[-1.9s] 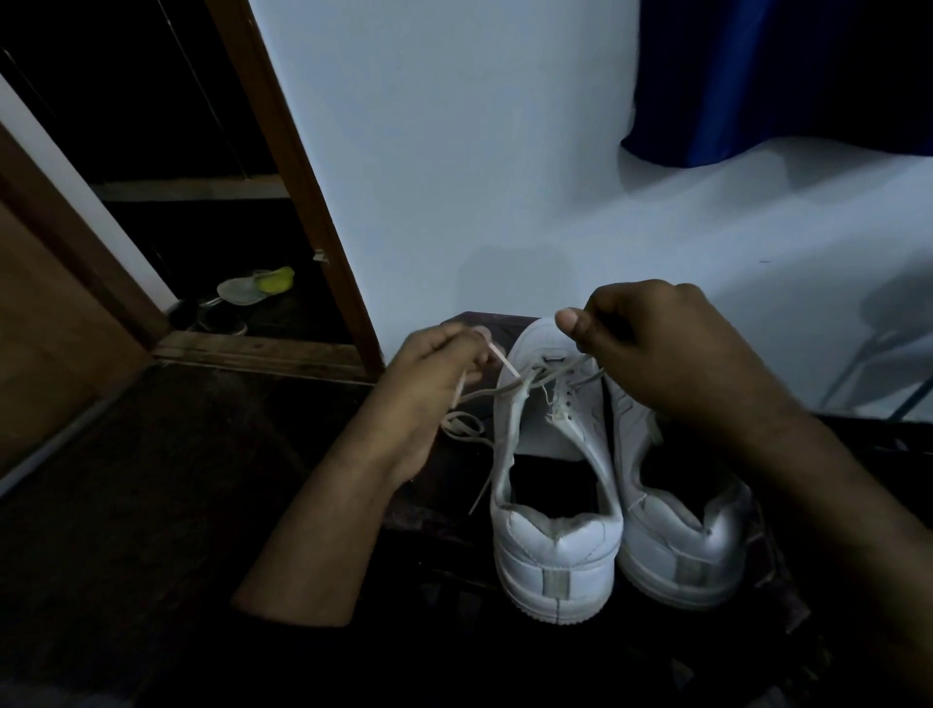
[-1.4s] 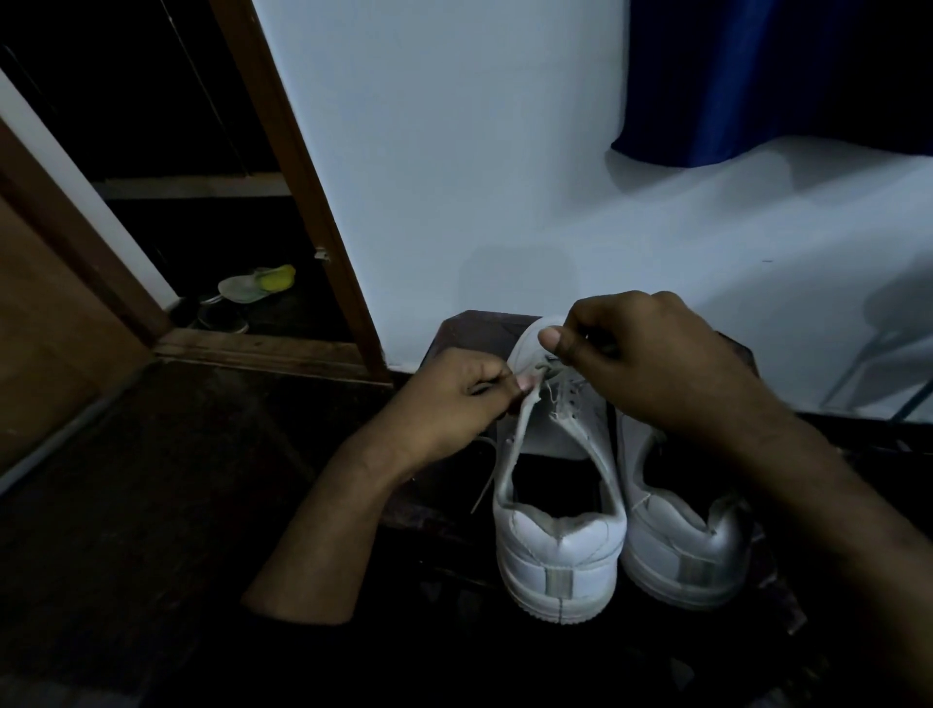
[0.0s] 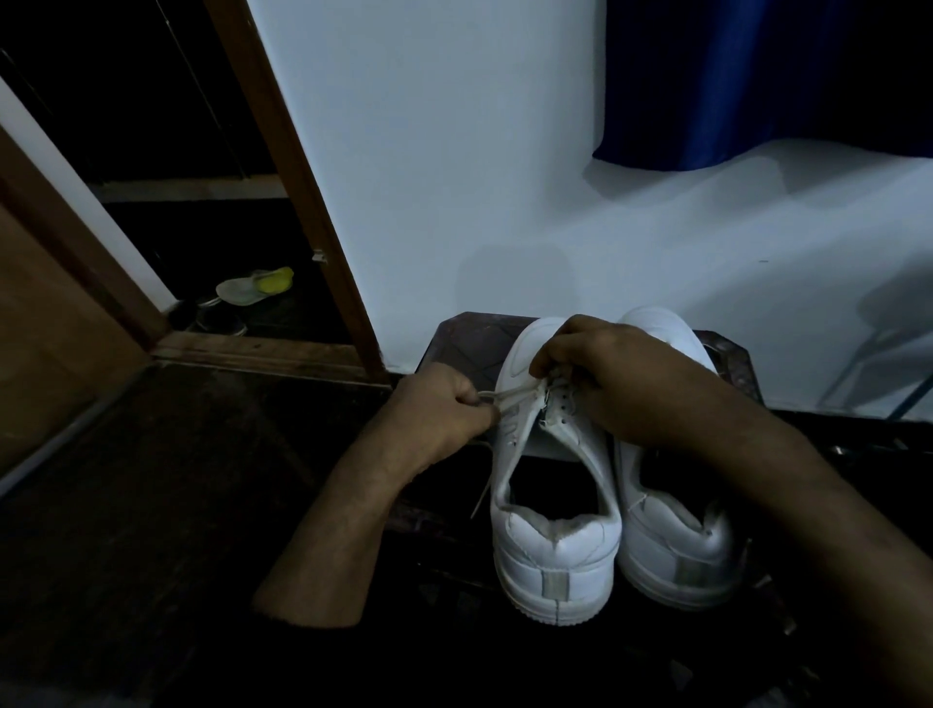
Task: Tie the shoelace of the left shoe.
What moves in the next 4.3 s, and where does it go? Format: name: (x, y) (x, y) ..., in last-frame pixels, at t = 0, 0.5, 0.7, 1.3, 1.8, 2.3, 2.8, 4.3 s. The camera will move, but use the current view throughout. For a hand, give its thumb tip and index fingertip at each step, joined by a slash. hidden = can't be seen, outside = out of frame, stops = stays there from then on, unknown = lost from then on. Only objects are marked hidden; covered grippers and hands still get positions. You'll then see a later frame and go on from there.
white shoelace: (519, 390) (533, 387) (510, 391) (519, 366) (512, 377) (495, 365) (526, 369) (545, 375)
left hand: (494, 413)/(478, 428) (523, 395)/(506, 433) (512, 341)/(498, 384) (469, 262)/(484, 239) (510, 283)/(531, 291) (447, 288)/(438, 300) (526, 341)/(512, 368) (549, 391)/(533, 402)
right hand: (585, 381)/(528, 371) (562, 362)/(539, 366) (541, 340)/(543, 364) (544, 294)/(532, 356) (551, 284)/(554, 358) (563, 292)/(566, 346) (569, 328)/(567, 335) (591, 384)/(588, 402)

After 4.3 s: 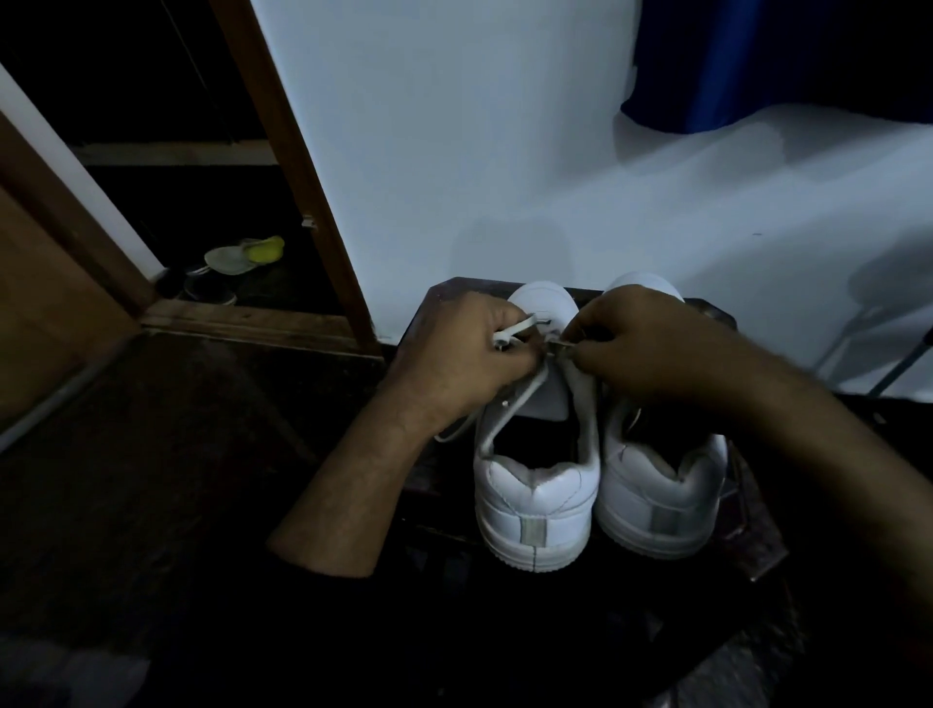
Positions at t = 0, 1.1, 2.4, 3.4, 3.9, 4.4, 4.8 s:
white shoelace: (532, 333) (538, 338) (526, 333) (551, 336) (550, 341) (574, 294) (571, 305)
left hand: (535, 348)/(519, 361) (496, 242)/(516, 243) (486, 249)/(510, 246) (544, 336)/(520, 340) (509, 353)/(493, 373) (625, 342)/(620, 328) (547, 271)/(557, 291)
right hand: (577, 342)/(574, 361) (603, 286)/(588, 294) (562, 333)/(569, 334) (591, 283)/(579, 308) (581, 255)/(581, 273) (604, 203)/(576, 232) (635, 221)/(625, 235)

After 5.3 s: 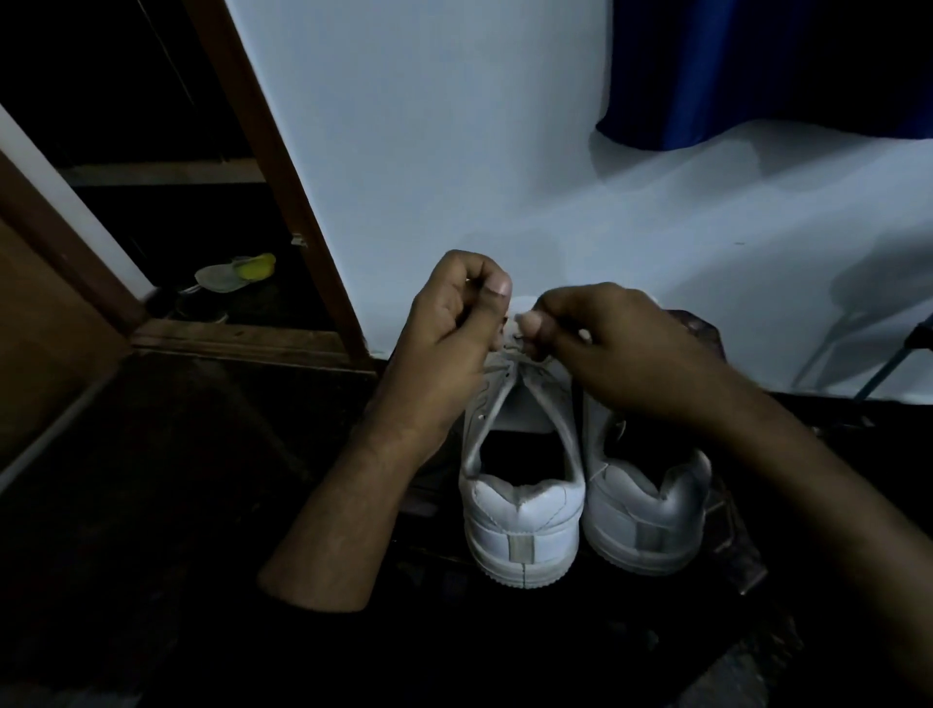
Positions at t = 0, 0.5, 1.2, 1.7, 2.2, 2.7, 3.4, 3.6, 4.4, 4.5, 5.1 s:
white shoelace: (513, 339) (526, 345) (517, 355) (496, 359) (498, 363) (492, 367) (499, 367) (478, 360) (465, 384) (462, 390) (476, 372)
left hand: (504, 279)/(508, 292) (512, 288)/(517, 294) (535, 410)/(503, 365) (484, 370)/(498, 381) (484, 375)/(502, 381) (429, 318)/(436, 336) (480, 385)/(484, 405) (433, 307)/(433, 326) (457, 398)/(445, 418) (458, 367)/(455, 388) (427, 256)/(512, 293)
right hand: (524, 313)/(540, 350) (532, 309)/(516, 308) (548, 342)/(520, 336) (512, 355)/(513, 358) (494, 363)/(509, 361) (532, 253)/(540, 318) (529, 266)/(542, 316) (515, 280)/(529, 326) (486, 396)/(493, 377) (488, 398)/(497, 376) (489, 297)/(479, 347)

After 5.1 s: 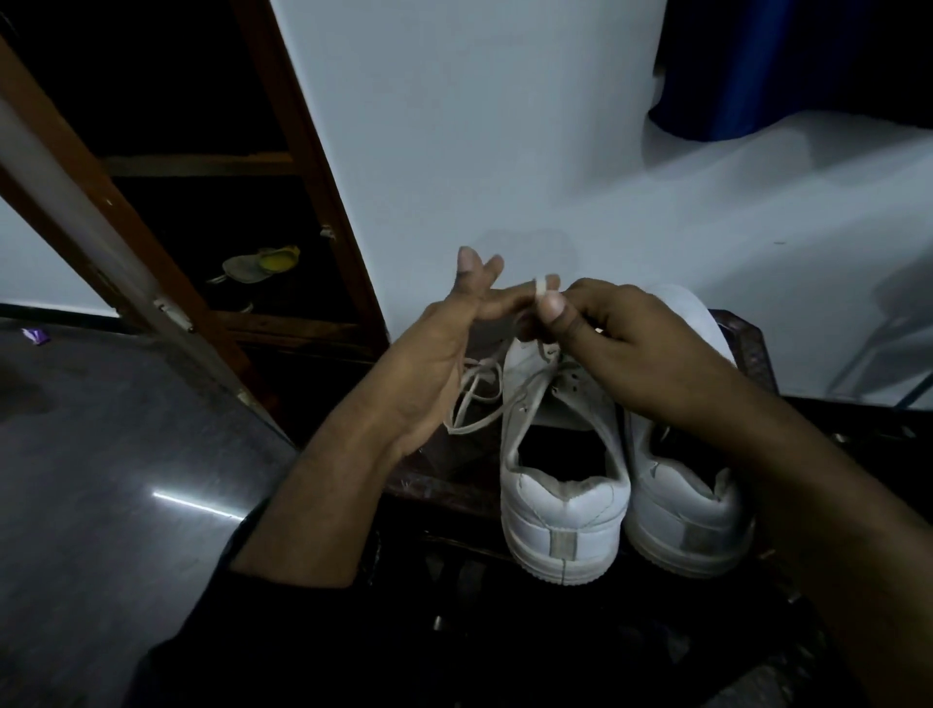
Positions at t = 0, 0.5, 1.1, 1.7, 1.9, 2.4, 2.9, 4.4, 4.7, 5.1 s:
white shoelace: (522, 365) (539, 360) (532, 347) (538, 354) (521, 349) (541, 362) (537, 363) (560, 349) stops
left hand: (479, 245)/(560, 285) (495, 231)/(588, 255) (491, 227)/(461, 276) (567, 311)/(557, 331) (510, 306)/(499, 333) (562, 336)/(557, 339) (543, 344)/(549, 331) (553, 355)/(556, 360) (557, 361)/(554, 366) (564, 365)/(567, 370)
right hand: (540, 288)/(523, 340) (534, 308)/(555, 302) (575, 262)/(574, 328) (567, 289)/(560, 314) (598, 301)/(592, 314) (577, 316)/(573, 314) (563, 414)/(571, 368) (598, 346)/(583, 361) (589, 350)/(586, 373) (569, 355)/(594, 378)

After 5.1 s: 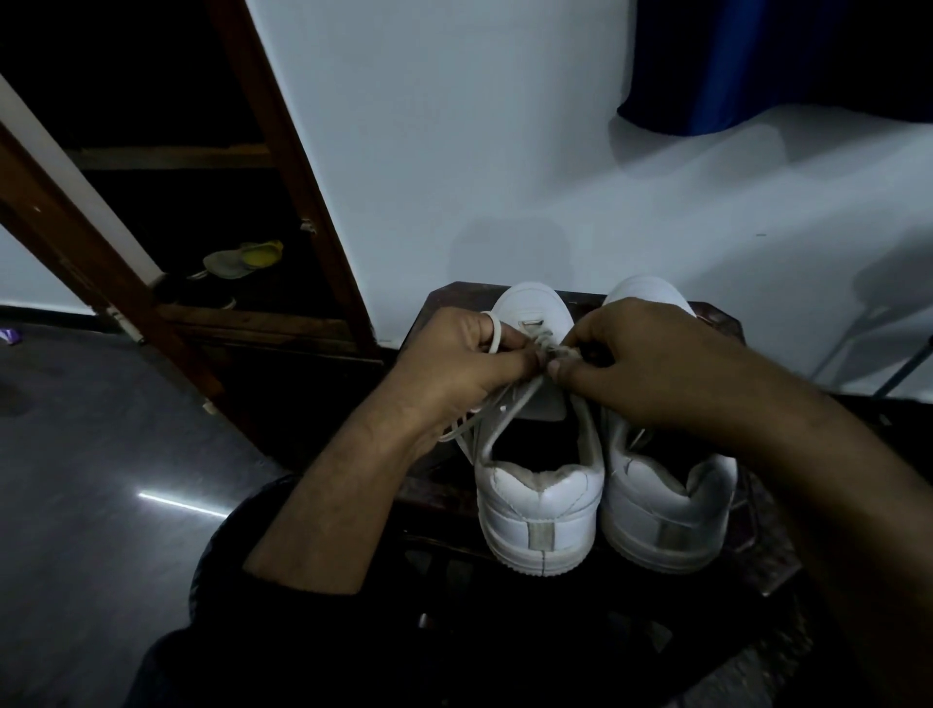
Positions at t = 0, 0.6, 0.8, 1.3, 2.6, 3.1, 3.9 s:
left hand: (540, 361)/(543, 366) (540, 353)/(540, 357) (544, 351)/(543, 362) (548, 373)/(553, 347) (557, 367)/(541, 337) (557, 380)/(503, 331) (501, 365)/(489, 393)
right hand: (544, 350)/(570, 373) (574, 352)/(569, 381) (568, 325)/(569, 364) (594, 272)/(584, 293) (588, 288)/(576, 321) (571, 301)/(569, 322) (580, 300)/(582, 310)

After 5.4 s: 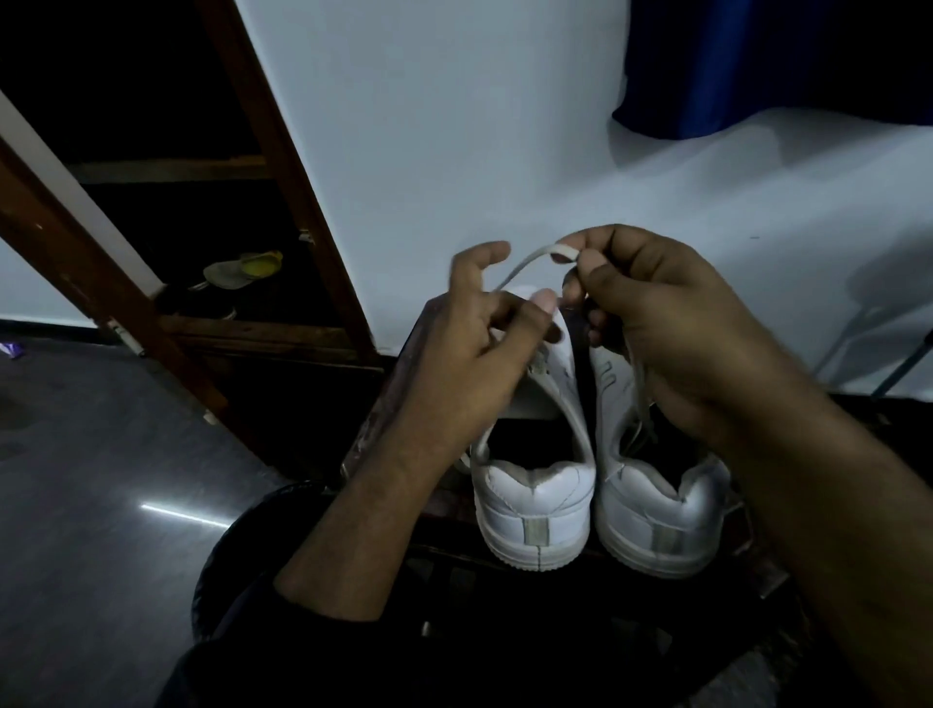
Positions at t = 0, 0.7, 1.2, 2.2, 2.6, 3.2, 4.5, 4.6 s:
white shoelace: (534, 285) (544, 296) (553, 292) (527, 323) (521, 347) (501, 364) (455, 379) (456, 384)
left hand: (550, 297)/(509, 249) (528, 305)/(532, 292) (587, 358)/(594, 356) (520, 289)/(513, 316) (505, 362)/(503, 370) (490, 358)/(498, 382) (397, 270)/(378, 309) (458, 305)/(430, 332)
right hand: (583, 256)/(553, 260) (613, 231)/(596, 254) (619, 221)/(610, 226) (536, 302)/(531, 305) (542, 316)/(537, 320) (502, 364)/(503, 359) (496, 355)/(516, 350) (492, 363)/(510, 354)

